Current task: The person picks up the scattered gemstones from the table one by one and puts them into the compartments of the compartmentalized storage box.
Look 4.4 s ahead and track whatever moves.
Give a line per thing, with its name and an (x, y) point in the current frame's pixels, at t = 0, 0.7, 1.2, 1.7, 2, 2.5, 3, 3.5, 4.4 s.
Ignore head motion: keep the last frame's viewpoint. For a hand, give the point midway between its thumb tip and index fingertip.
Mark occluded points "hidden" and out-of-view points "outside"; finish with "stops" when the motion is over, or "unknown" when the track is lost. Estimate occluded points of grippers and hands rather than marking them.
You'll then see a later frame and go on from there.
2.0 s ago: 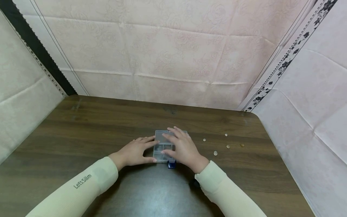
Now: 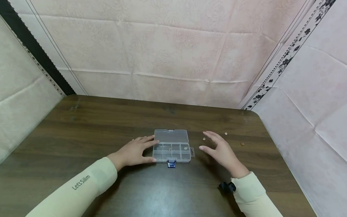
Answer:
right hand: (200, 140) (209, 141) (212, 143) (213, 145) (213, 147) (212, 150) (211, 151) (211, 152) (208, 148)

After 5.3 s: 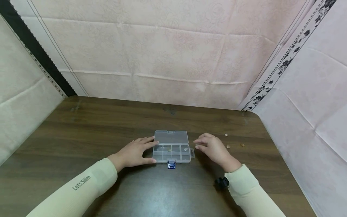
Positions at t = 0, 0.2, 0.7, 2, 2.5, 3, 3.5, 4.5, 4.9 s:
large clear round gemstone: (196, 145) (192, 145) (184, 143) (165, 145) (161, 146) (159, 148) stops
right hand: (194, 145) (190, 145) (182, 143) (163, 146) (158, 147) (157, 149) (155, 149) (161, 142) (170, 141)

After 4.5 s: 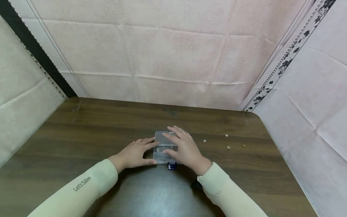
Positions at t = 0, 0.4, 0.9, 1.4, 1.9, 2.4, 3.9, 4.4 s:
right hand: (162, 143) (171, 141) (181, 140) (193, 138) (206, 136) (218, 135) (238, 138) (240, 141)

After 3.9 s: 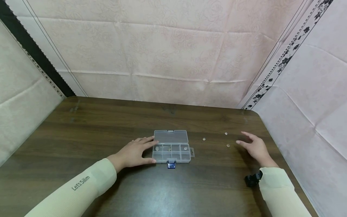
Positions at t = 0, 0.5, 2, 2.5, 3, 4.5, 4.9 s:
small amber gemstone: hidden hidden (242, 143) (242, 143) (238, 138) (213, 134) (204, 137)
right hand: (238, 136) (240, 139) (240, 144) (240, 143) (236, 139) (212, 134) (203, 137)

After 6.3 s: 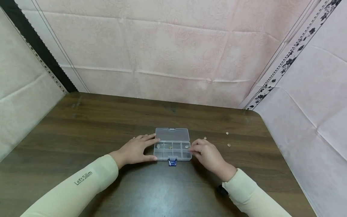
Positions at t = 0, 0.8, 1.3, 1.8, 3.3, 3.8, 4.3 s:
right hand: (188, 152) (185, 155) (182, 152) (185, 146) (214, 138) (222, 136) (226, 135)

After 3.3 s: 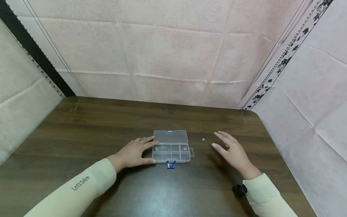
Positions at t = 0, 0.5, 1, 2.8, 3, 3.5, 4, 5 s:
small beige gemstone: (227, 146) (227, 146) (227, 146) (227, 145) (227, 145) (226, 145) (225, 144) (210, 139)
right hand: (212, 139) (220, 137) (224, 136) (224, 145) (224, 145) (224, 145) (224, 144) (210, 140)

